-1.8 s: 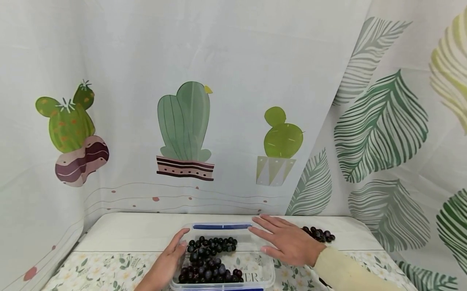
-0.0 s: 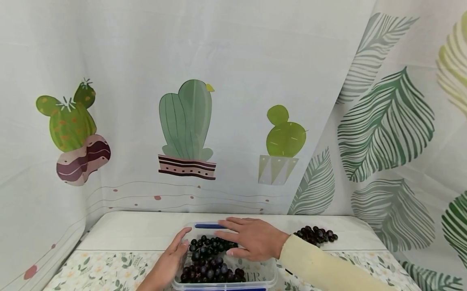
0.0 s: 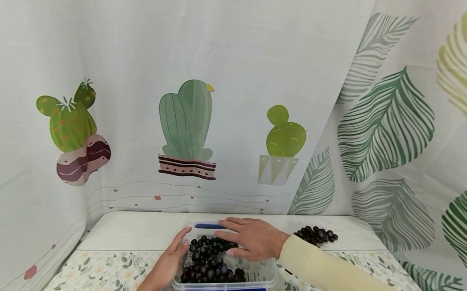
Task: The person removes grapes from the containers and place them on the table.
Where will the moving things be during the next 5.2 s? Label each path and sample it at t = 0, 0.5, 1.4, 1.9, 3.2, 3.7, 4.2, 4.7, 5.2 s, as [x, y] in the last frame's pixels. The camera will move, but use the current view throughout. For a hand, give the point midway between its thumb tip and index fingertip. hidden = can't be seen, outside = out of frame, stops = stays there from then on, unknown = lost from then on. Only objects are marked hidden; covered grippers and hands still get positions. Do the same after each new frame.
small greenish-black grape bunch: [212, 245] [212, 245] [212, 245] [212, 245] [212, 245] [212, 245] [212, 245] [212, 245] [202, 253]
right hand: [222, 245] [214, 246] [204, 249] [200, 251] [200, 260] [200, 261] [199, 259] [198, 258] [202, 259]

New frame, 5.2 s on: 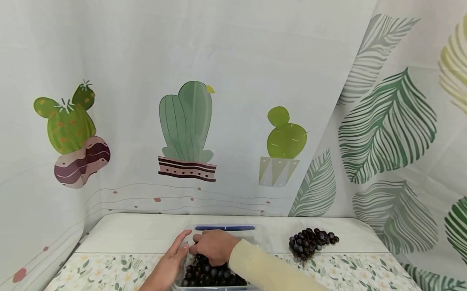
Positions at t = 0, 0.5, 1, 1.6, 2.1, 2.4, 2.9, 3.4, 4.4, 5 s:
small greenish-black grape bunch: [202, 259] [204, 253] [206, 251] [206, 246] [210, 241] [215, 241] [224, 238] [236, 233] [259, 219] [277, 222]
right hand: [202, 261] [205, 259] [205, 257] [205, 250] [209, 240] [212, 238] [221, 235] [231, 229] [253, 215] [272, 217]

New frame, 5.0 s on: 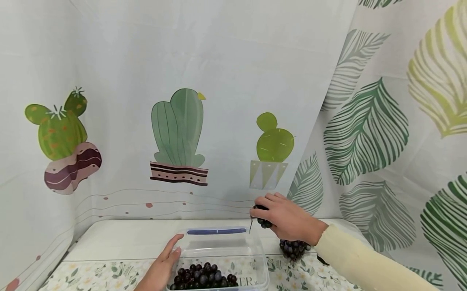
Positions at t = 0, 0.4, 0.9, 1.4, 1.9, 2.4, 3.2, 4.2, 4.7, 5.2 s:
small greenish-black grape bunch: [265, 219] [279, 221] [287, 227] [295, 231] [312, 241] [322, 251] [316, 265] [314, 268] [314, 251] [314, 251]
right hand: [262, 217] [276, 219] [283, 225] [295, 230] [312, 241] [318, 252] [306, 271] [300, 271] [287, 263] [271, 262]

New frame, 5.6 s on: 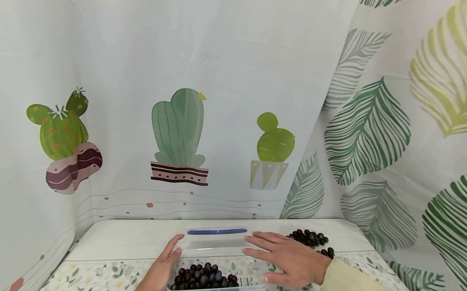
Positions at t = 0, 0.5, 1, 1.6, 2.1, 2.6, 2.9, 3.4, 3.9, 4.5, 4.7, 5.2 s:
dark purple grape bunch: [203, 277] [203, 277] [203, 277] [203, 277] [203, 277] [202, 284] [210, 279] [207, 282] [212, 278] [215, 264] [215, 258] [219, 254]
right hand: [254, 263] [234, 263] [214, 266] [202, 275] [192, 286] [192, 290] [204, 282] [198, 289] [206, 282] [210, 268] [210, 263] [214, 258]

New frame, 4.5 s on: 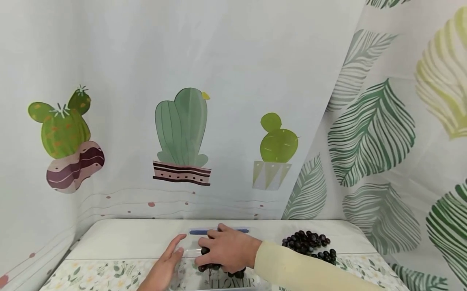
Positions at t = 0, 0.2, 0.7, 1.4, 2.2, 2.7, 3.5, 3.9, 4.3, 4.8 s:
dark purple grape bunch: [217, 264] [217, 259] [222, 255] [240, 244] [279, 246] [302, 250] [338, 253] [347, 251] [347, 267] [334, 280]
right hand: [212, 268] [212, 264] [217, 258] [236, 244] [271, 242] [298, 247] [333, 249] [342, 247] [340, 265] [323, 288]

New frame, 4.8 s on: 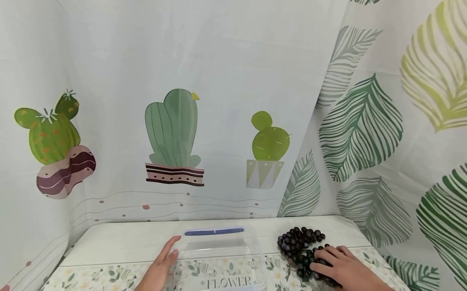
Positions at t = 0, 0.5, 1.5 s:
dark purple grape bunch: [328, 275] [322, 280] [322, 282]
right hand: [317, 283] outside outside

